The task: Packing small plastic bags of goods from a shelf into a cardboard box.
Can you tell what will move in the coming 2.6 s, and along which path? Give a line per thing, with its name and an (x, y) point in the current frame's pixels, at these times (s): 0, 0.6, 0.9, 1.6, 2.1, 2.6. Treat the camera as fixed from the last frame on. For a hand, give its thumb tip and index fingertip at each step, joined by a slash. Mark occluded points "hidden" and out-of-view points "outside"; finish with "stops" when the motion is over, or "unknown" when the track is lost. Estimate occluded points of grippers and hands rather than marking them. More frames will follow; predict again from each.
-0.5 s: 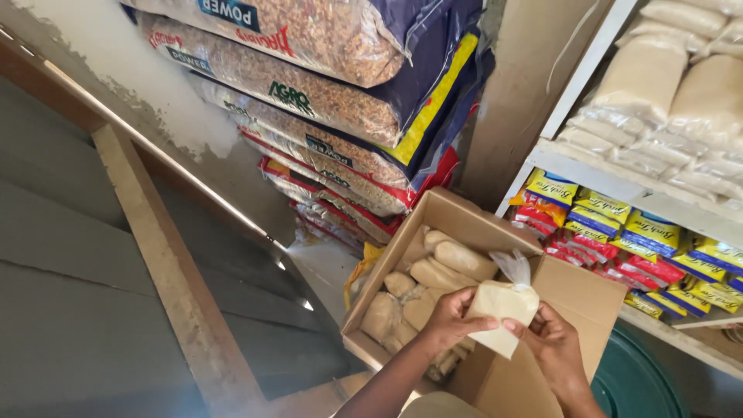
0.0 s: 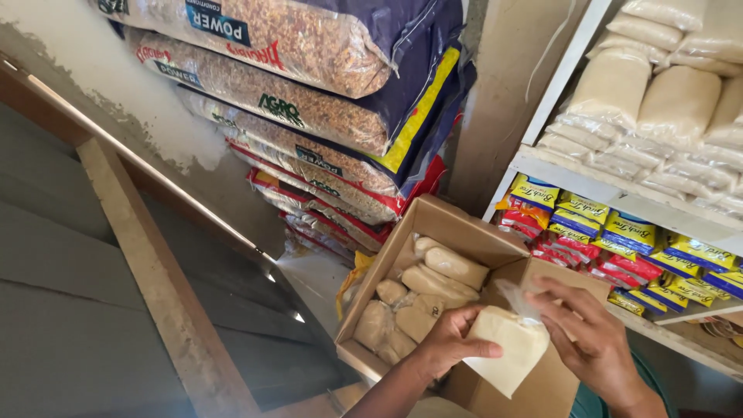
small clear bag of cream-colored sugar: (509, 348) (507, 350) (500, 333) (490, 323) (497, 314) (497, 311)
left hand: (496, 351)/(501, 321) (498, 362)/(506, 329) (496, 335)/(496, 305) (494, 290)/(484, 274) (495, 300)/(494, 282) (488, 285)/(492, 285)
right hand: (548, 318)/(540, 290) (529, 338)/(521, 317) (518, 337)/(505, 324) (507, 331)/(495, 321) (506, 324)/(500, 319) (499, 321)/(495, 324)

